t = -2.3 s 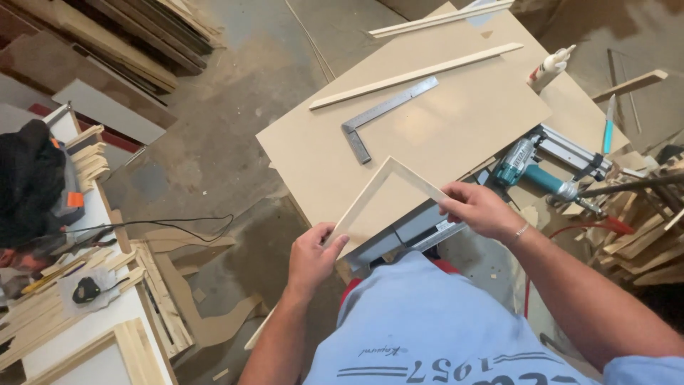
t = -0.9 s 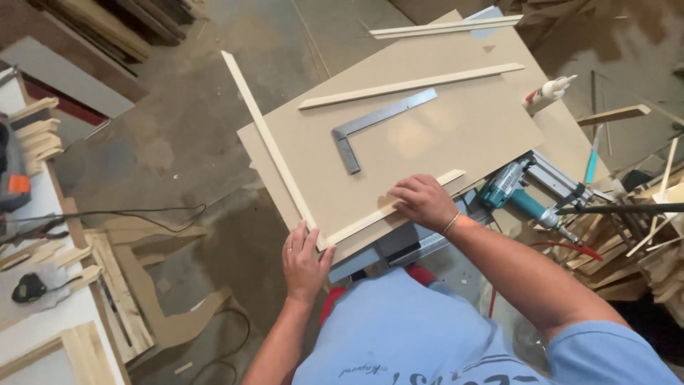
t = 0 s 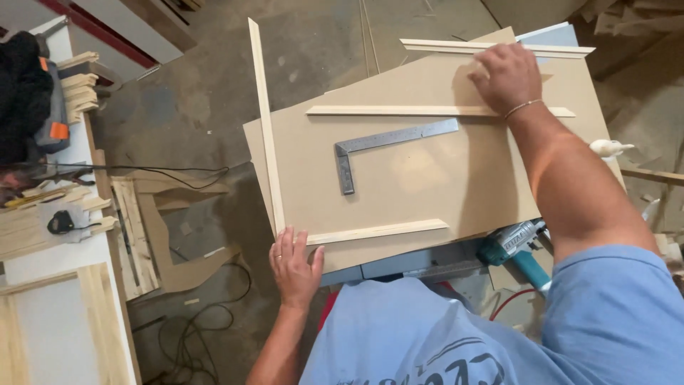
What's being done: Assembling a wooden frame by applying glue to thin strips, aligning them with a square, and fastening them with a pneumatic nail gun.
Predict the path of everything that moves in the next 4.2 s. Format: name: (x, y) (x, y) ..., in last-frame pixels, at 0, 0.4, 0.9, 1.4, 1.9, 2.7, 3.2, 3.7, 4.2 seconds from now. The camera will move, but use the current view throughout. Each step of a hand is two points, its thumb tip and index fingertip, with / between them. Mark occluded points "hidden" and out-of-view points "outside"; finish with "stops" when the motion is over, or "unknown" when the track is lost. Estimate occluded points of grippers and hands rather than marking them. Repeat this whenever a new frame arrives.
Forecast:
L-shaped joined wooden frame piece: (280, 226) (282, 227) (288, 220) (287, 224) (265, 225) (253, 223) (246, 228) (227, 231) (230, 223)
long mitered wooden strip: (440, 110) (440, 110) (440, 110) (444, 111) (492, 148) (494, 145) (481, 165) (456, 192) (475, 169)
shorter mitered wooden strip: (497, 49) (472, 68) (464, 77) (432, 79) stops
left hand: (319, 247)/(303, 233) (296, 238)/(274, 226) (299, 232)/(279, 217) (362, 252)/(357, 239) (326, 251)/(325, 247) (335, 265)/(330, 253) (329, 264)/(322, 254) (317, 268)/(308, 255) (319, 268)/(307, 253)
right hand: (471, 77)/(478, 63) (464, 70)/(469, 65) (464, 94)/(467, 77) (477, 115)/(479, 119) (511, 137)/(510, 136) (522, 129)/(515, 129) (420, 227)/(419, 217) (362, 273)/(361, 260) (331, 299)/(324, 273)

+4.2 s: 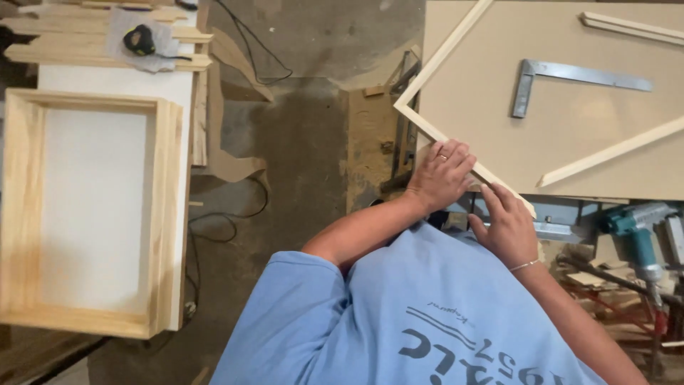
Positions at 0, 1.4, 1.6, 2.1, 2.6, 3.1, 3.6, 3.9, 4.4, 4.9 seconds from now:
L-shaped joined wooden frame piece: (407, 97) (418, 91) (407, 91) (404, 87) (410, 85) (407, 87) (408, 82) (432, 85) (431, 81) (427, 82)
long mitered wooden strip: (636, 142) (636, 142) (636, 142) (635, 137) (622, 151) (610, 162) (595, 162) stops
left hand: (474, 180)/(472, 160) (396, 98)/(395, 103) (396, 100)/(394, 103) (394, 94)/(391, 94) (399, 93)/(396, 86) (395, 93)/(393, 87) (397, 89)/(385, 73) (459, 157)/(458, 134) (459, 173)/(464, 149) (457, 173)/(461, 150)
right hand: (471, 215)/(483, 185) (514, 224)/(513, 212) (557, 212)/(552, 207) (563, 183)/(576, 191) (548, 204)/(553, 210) (540, 216)/(537, 221) (524, 213)/(519, 217) (522, 212)/(519, 215) stops

